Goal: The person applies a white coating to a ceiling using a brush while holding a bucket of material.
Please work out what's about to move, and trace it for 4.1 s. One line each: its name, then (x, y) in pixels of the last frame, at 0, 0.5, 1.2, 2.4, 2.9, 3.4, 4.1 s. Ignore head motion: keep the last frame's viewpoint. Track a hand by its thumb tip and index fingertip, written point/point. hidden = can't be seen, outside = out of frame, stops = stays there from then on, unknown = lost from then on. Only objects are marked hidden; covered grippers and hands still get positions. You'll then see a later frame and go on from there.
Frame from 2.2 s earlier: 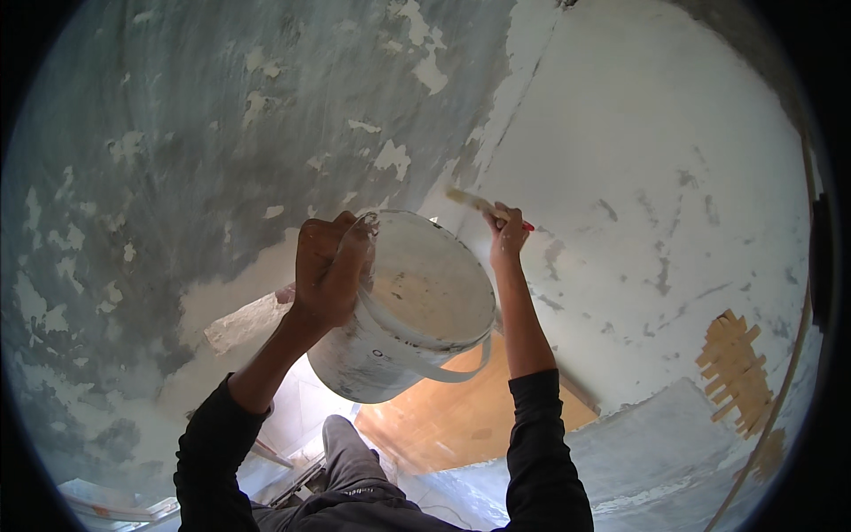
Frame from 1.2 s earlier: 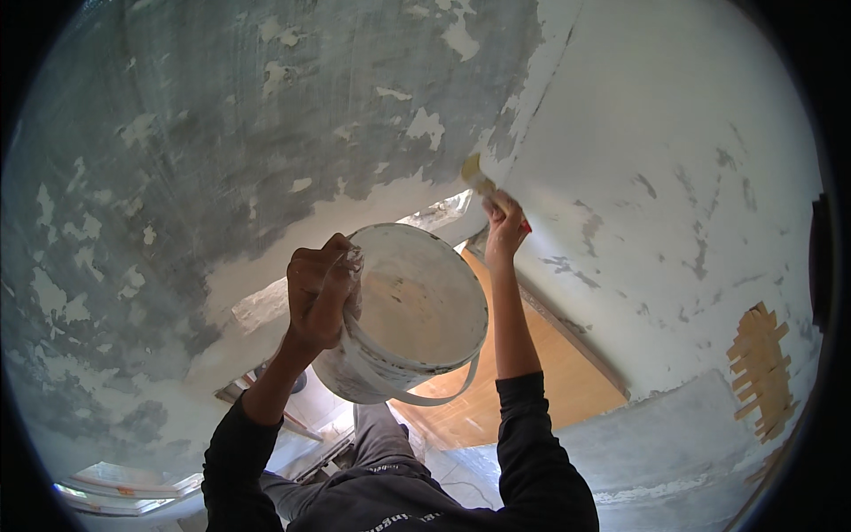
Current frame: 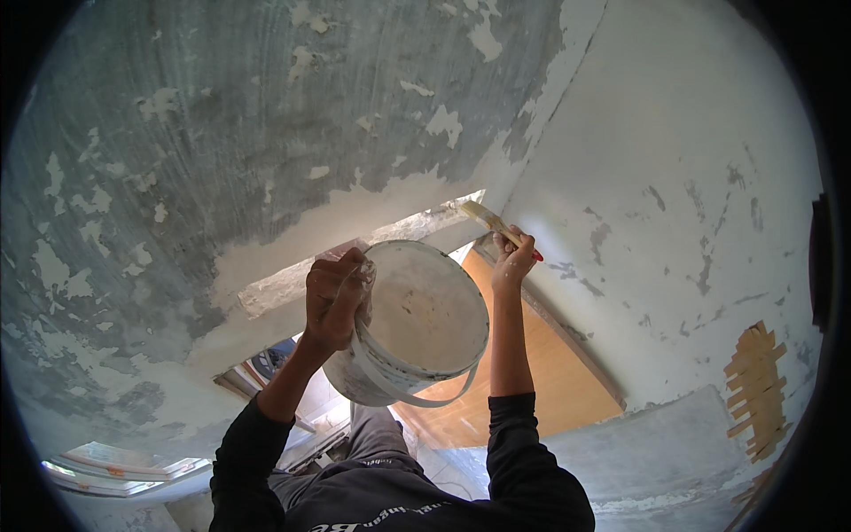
white plastic paint bucket: (408, 325) (405, 318) (416, 318) (462, 296) (432, 296) (432, 294) (462, 291)
paintbrush with red-tipped handle: (501, 229) (543, 147) (517, 188) (530, 167) (532, 173) (529, 173) (551, 135)
left hand: (358, 267)/(358, 313) (360, 262)/(356, 306) (381, 258)/(375, 299) (443, 231)/(429, 268) (399, 237)/(390, 272) (418, 231)/(407, 262) (451, 220)/(436, 256)
right hand: (519, 227)/(511, 231) (566, 159)/(553, 154) (542, 181)/(534, 186) (547, 161)/(542, 165) (550, 174)/(542, 176) (553, 165)/(543, 170) (567, 137)/(557, 137)

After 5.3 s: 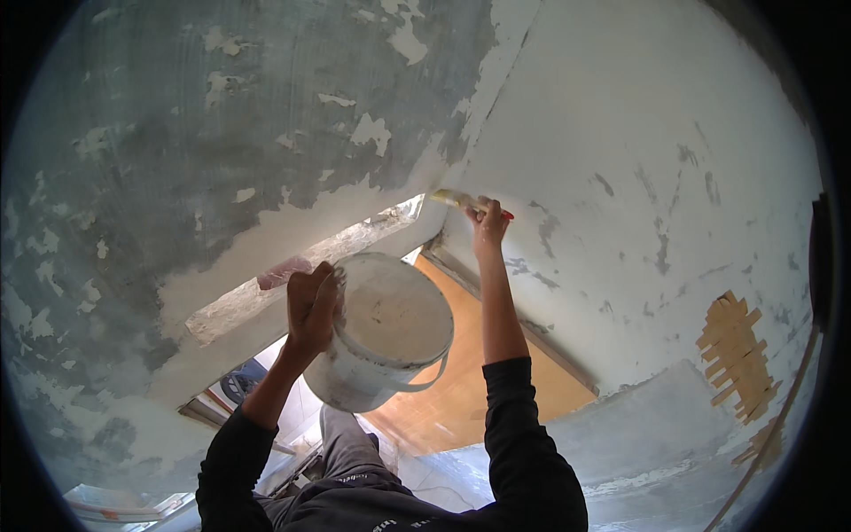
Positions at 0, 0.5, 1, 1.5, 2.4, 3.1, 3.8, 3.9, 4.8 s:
white plastic paint bucket: (380, 332) (357, 409) (348, 441) (347, 452) (350, 454) (353, 457) (358, 464) stops
paintbrush with red-tipped handle: (471, 203) (390, 385) hidden hidden hidden (341, 429) (342, 435) (341, 436) (364, 419)
left hand: (332, 276)/(331, 314) (334, 390)/(330, 412) (342, 419)/(335, 439) (338, 428)/(335, 446) (340, 440)/(338, 457) (333, 431)/(334, 450) (338, 433)/(336, 452) (339, 434)/(336, 452) (345, 430)/(342, 450)
right hand: (491, 200)/(482, 202) (397, 370)/(392, 380) (337, 428)/(343, 431) (338, 437)/(346, 438) (339, 442)/(350, 446) (333, 433)/(347, 442) (337, 435)/(350, 439) (338, 435)/(351, 439) (363, 407)/(357, 417)

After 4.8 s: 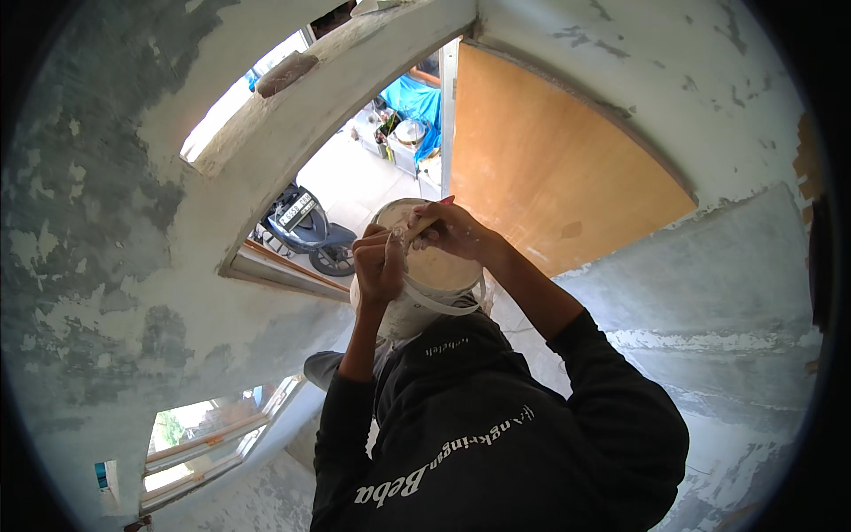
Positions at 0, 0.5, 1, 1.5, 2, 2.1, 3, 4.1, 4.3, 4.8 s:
white plastic paint bucket: (423, 275) (426, 275) (424, 269) (421, 267) (422, 264) (423, 264) (425, 264) stops
paintbrush with red-tipped handle: (424, 223) (426, 211) (419, 227) (398, 250) (406, 234) (404, 230) (420, 223) (436, 218) (434, 216) (428, 215)
left hand: (393, 233)/(396, 263) (417, 250)/(414, 277) (413, 247)/(411, 275) (395, 258)/(398, 279) (398, 255)/(398, 278) (398, 254)/(399, 278) (406, 255)/(405, 280) (396, 253)/(394, 276) stops
right hand: (420, 208)/(415, 222) (414, 198)/(418, 221) (411, 225)/(432, 236) (397, 252)/(415, 257) (399, 226)/(422, 242) (401, 225)/(425, 238) (416, 208)/(432, 225) (431, 187)/(438, 215) (427, 187)/(435, 215) (419, 192)/(434, 217)

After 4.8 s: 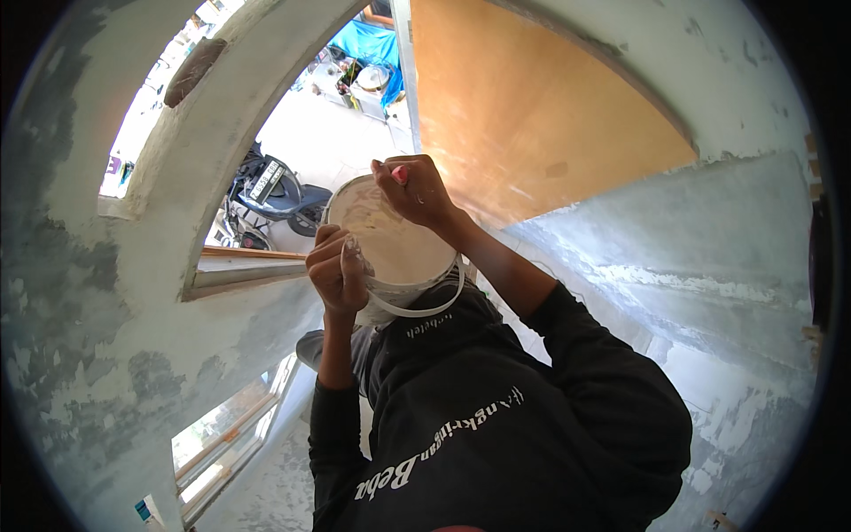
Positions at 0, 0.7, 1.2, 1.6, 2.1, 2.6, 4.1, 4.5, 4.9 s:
white plastic paint bucket: (394, 249) (383, 248) (387, 251) (380, 253) (377, 259) (369, 256) (304, 200) hidden hidden
paintbrush with red-tipped handle: (391, 190) (377, 191) (385, 197) (383, 200) (373, 207) (365, 200) (322, 100) hidden hidden
left hand: (352, 243)/(358, 269) (342, 239)/(348, 266) (353, 242)/(362, 270) (349, 240)/(359, 265) (335, 233)/(350, 255) (323, 228)/(344, 251) (194, 184)/(234, 218) unknown
right hand: (376, 166)/(398, 190) (363, 171)/(387, 189) (367, 184)/(393, 200) (363, 181)/(387, 199) (353, 180)/(374, 204) (342, 180)/(364, 198) (305, 46)/(328, 77) unknown

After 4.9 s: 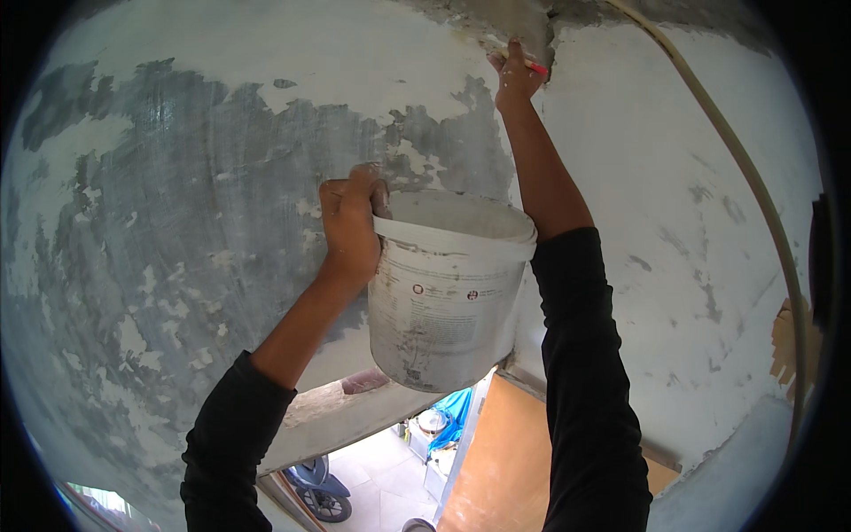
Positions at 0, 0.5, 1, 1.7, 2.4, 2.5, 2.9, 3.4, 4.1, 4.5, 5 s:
white plastic paint bucket: (447, 289) (437, 307) (442, 314) (428, 357) (369, 500) (363, 518) outside outside stops
paintbrush with red-tipped handle: (511, 56) (512, 98) (510, 51) (501, 213) (457, 448) (427, 494) (371, 526) outside outside outside outside
left hand: (379, 168)/(375, 216) (362, 179)/(359, 233) (377, 192)/(374, 242) (390, 260)/(397, 269) (343, 485)/(340, 508) (341, 504)/(338, 524) (360, 531)/outside (384, 520)/outside (391, 519)/outside (394, 521)/outside (406, 523)/outside
right hand: (516, 41)/(512, 51) (522, 78)/(525, 93) (517, 33)/(524, 39) (511, 203)/(518, 216) (466, 421)/(471, 429) (426, 479)/(436, 488) outside outside outside outside outside

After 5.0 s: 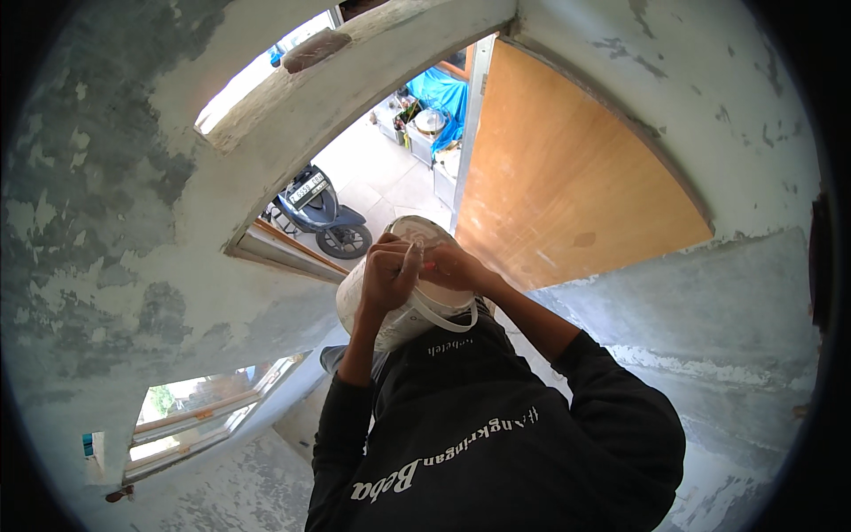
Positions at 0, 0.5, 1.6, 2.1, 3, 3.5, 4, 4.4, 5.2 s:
white plastic paint bucket: (404, 286) (404, 287) (401, 286) (401, 283) (410, 283) (412, 282) (405, 282) (404, 283) (407, 263)
paintbrush with red-tipped handle: (427, 266) (427, 271) (437, 257) (433, 247) (428, 244) (435, 234) (438, 251) (439, 251) (436, 235)
left hand: (417, 245)/(410, 271) (416, 246)/(407, 273) (411, 244)/(405, 269) (399, 243)/(394, 270) (418, 244)/(412, 269) (427, 248)/(416, 274) (410, 247)/(403, 274) (414, 247)/(406, 272) (381, 218)/(380, 258)
right hand: (414, 273)/(421, 271) (417, 279)/(428, 280) (421, 239)/(429, 265) (419, 238)/(438, 253) (425, 253)/(435, 252) (423, 243)/(434, 243) (431, 260)/(432, 256) (435, 262)/(431, 260) (437, 228)/(435, 231)

